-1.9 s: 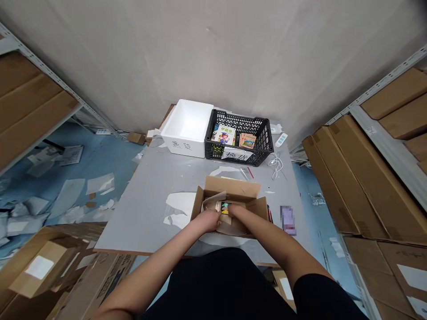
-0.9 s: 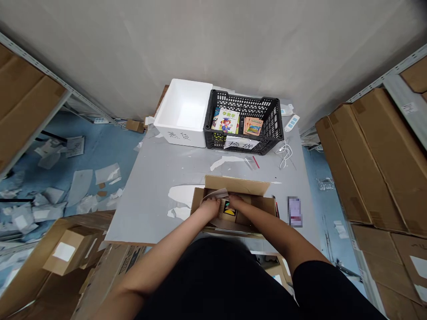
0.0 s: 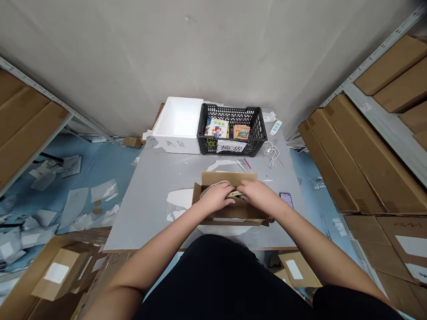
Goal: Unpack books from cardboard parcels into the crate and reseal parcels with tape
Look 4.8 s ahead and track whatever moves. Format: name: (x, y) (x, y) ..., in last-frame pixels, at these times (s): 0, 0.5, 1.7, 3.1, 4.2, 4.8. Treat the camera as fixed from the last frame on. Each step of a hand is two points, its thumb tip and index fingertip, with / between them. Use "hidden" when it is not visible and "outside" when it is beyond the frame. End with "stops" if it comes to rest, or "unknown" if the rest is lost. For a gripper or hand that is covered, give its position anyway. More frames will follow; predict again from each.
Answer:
tan book with colorful cover design: (234, 195) (236, 184) (237, 203) (233, 207) (222, 192) (221, 172)
left hand: (234, 202)/(235, 194) (230, 191)/(229, 186) (229, 202)/(223, 186) (227, 205)/(220, 189) (206, 192)/(207, 185) (208, 166)/(208, 163)
right hand: (243, 196)/(241, 195) (249, 178)/(246, 161) (236, 202)/(225, 199) unknown

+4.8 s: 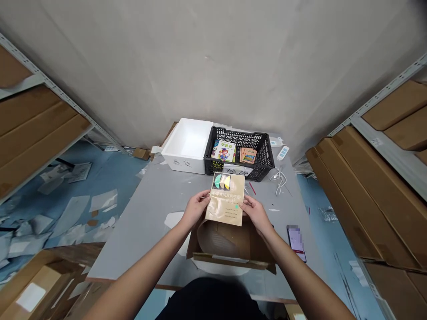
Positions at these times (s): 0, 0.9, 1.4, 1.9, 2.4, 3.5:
tan book with colorful cover design: (225, 198) (223, 150) stops
open cardboard box: (231, 242) (231, 242) (231, 242) (233, 244) (244, 280) hidden
white foam wrapping sheet: (215, 241) (215, 241) (215, 241) (224, 252) (238, 301) hidden
left hand: (213, 196)/(213, 191) (205, 162)/(206, 158) (199, 220)/(192, 211) (202, 243)/(200, 238) (206, 266)/(206, 249) outside
right hand: (239, 204)/(238, 194) (238, 160)/(238, 157) (273, 227)/(277, 216) (269, 257)/(263, 243) outside/(287, 314) unknown

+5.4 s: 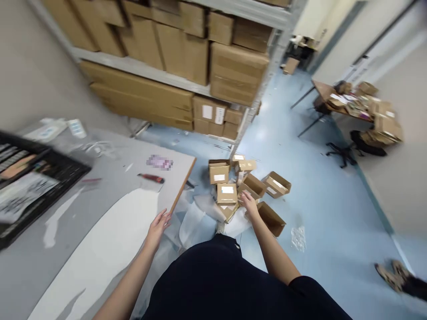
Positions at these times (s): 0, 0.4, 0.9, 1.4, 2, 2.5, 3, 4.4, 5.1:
left hand: (166, 214)/(167, 210) (80, 305)/(86, 295) outside outside outside outside outside outside unknown
right hand: (241, 195)/(241, 191) (168, 211)/(170, 204) (112, 263)/(117, 256) outside outside unknown

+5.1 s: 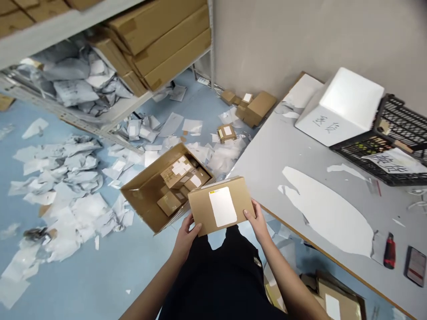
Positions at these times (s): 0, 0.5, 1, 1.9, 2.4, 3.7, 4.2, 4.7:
cardboard parcel with plain white labels: (221, 205) (265, 161) (269, 157) stops
cardboard parcel with handwriting and patched labels: (177, 172) (177, 172) (177, 172) (177, 172) (177, 172) (178, 171) (173, 179) (170, 192)
left hand: (200, 224)/(196, 211) (264, 179)/(256, 172) (271, 178)/(259, 171) (169, 218)/(169, 213) (148, 209)/(150, 206) (168, 178)/(169, 179) (154, 194)/(161, 191) (145, 211)/(151, 209)
right hand: (245, 210)/(249, 199) (288, 157)/(284, 151) (286, 146)/(287, 141) (196, 197)/(197, 193) (172, 187)/(176, 184) (185, 164)/(187, 163) (183, 172)/(187, 166) (184, 188)/(191, 176)

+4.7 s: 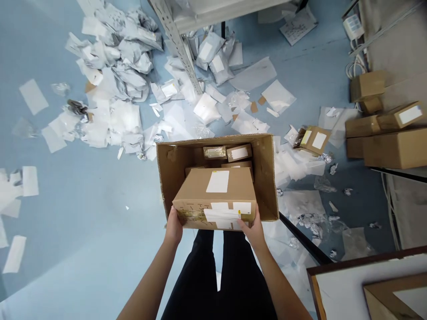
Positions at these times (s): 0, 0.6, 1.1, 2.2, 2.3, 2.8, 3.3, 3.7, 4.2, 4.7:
cardboard parcel with handwriting and patched labels: (216, 201) (180, 229) (187, 263) outside outside outside outside outside stops
left hand: (173, 205)/(181, 197) (118, 243)/(138, 230) unknown
right hand: (239, 220)/(254, 200) (215, 274)/(234, 237) outside/(258, 286) outside outside outside outside unknown

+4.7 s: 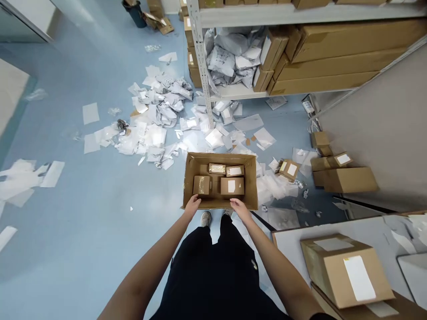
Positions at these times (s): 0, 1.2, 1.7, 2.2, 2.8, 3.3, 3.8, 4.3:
small cardboard parcel with yellowish tape: (202, 185) (205, 185) (208, 184) (211, 183) (214, 225) outside outside outside
left hand: (201, 199)/(199, 195) (200, 182)/(198, 183) (204, 182)/(202, 182) (197, 186)/(200, 184) (194, 224)/(197, 208) outside/(251, 308) outside outside
right hand: (230, 203)/(229, 201) (210, 181)/(211, 181) (212, 183)/(214, 182) (219, 192)/(224, 186) (219, 252)/(235, 236) outside outside outside

